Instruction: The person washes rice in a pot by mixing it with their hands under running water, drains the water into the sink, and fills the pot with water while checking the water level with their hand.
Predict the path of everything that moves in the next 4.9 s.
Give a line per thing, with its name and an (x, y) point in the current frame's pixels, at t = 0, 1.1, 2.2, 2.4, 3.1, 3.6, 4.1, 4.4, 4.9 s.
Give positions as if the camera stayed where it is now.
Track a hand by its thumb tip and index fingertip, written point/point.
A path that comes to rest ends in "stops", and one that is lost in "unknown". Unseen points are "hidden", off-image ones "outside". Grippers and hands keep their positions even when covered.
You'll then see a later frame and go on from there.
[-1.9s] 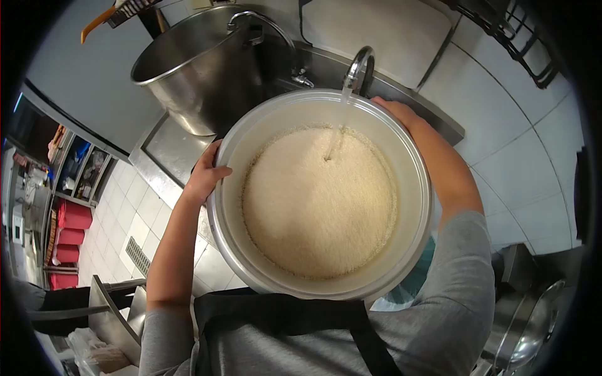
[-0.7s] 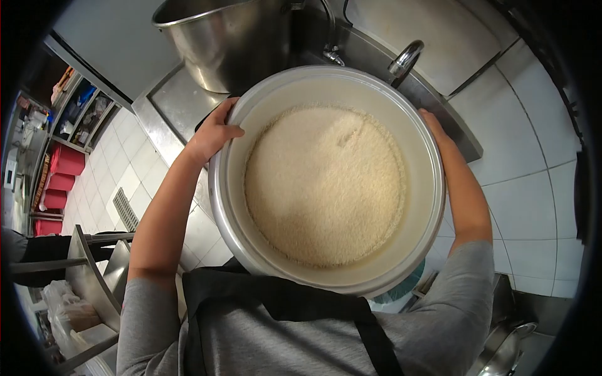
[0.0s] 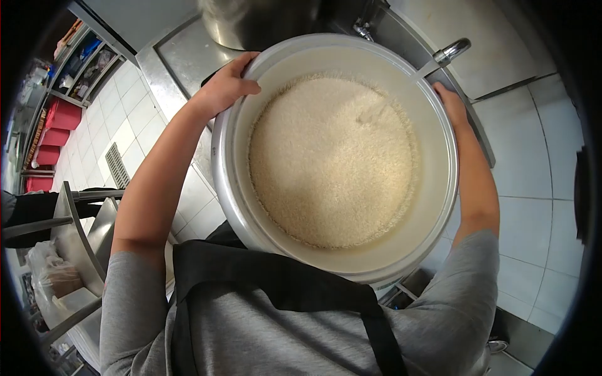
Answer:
large metal pot of rice: (335, 158) (321, 160) (345, 158) (345, 158) (354, 152) (348, 157) stops
left hand: (258, 88)/(265, 58) (256, 87)/(254, 57) (403, 89)/(398, 98) (391, 117)/(390, 111) (348, 38)/(337, 33) stops
right hand: (434, 91)/(433, 92) outside/(282, 8) (457, 138)/(447, 139) (450, 133)/(442, 133) (401, 103)/(393, 99) (320, 139)/(338, 116) (338, 124)/(368, 110) (349, 129)/(353, 135) (309, 155)/(322, 138)

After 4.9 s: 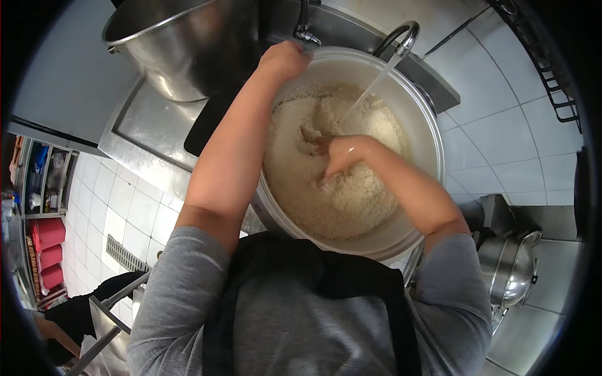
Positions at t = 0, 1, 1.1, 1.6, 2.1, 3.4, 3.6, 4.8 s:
left hand: (313, 58)/(299, 53) (311, 59)/(298, 50) (311, 59)/(298, 49) (308, 61)/(296, 49) (292, 73)/(292, 59) (276, 84)/(279, 66) (273, 82)/(278, 65) (276, 133)/(263, 90)
right hand: (321, 169)/(321, 149) (373, 197)/(350, 178) (371, 215)/(351, 196) (356, 131)/(353, 124) (384, 152)/(381, 161) (349, 79)/(339, 86) (356, 75)/(338, 86) (352, 75)/(345, 82)

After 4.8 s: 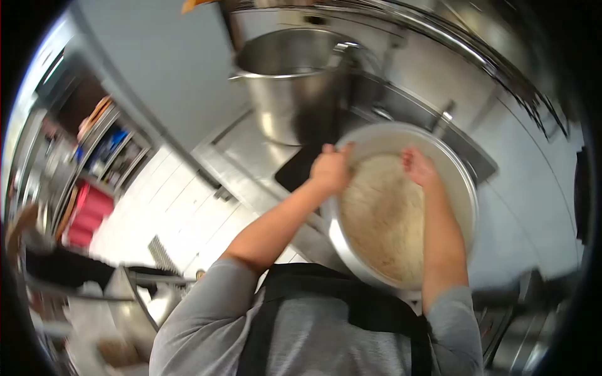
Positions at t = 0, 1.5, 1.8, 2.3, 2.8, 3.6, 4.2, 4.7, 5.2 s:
left hand: (353, 176)/(349, 144) (352, 183)/(348, 161) (355, 181)/(344, 142) (355, 182)/(340, 144) stops
right hand: (411, 145)/(405, 150) (417, 184)/(414, 172) (418, 183)/(416, 171) (419, 183)/(416, 170) (418, 183)/(415, 171) (421, 182)/(417, 170) stops

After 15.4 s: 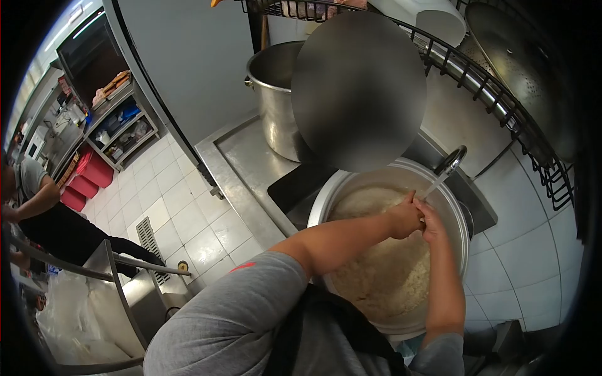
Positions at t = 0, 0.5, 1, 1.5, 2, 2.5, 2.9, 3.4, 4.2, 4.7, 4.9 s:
large metal pot of rice: (388, 248) (388, 248) (388, 248) (388, 248) (388, 248) (389, 248) (386, 242) (384, 240) stops
left hand: (407, 233)/(422, 229) (405, 232)/(421, 220) (396, 235)/(400, 232) (402, 235)/(410, 231) (421, 207)/(417, 210) (369, 183)/(372, 158) (357, 178)/(357, 167) (354, 182)/(354, 169) (344, 190)/(349, 169) stops
right hand: (417, 200)/(413, 198) (406, 202)/(410, 194) (408, 206)/(410, 206) (402, 206)/(401, 205) (431, 196)/(428, 195) (424, 197)/(416, 196) (378, 199)/(386, 198) (366, 303)/(357, 281) (402, 232)/(413, 233) (385, 270)/(373, 281) (395, 243)/(382, 245)

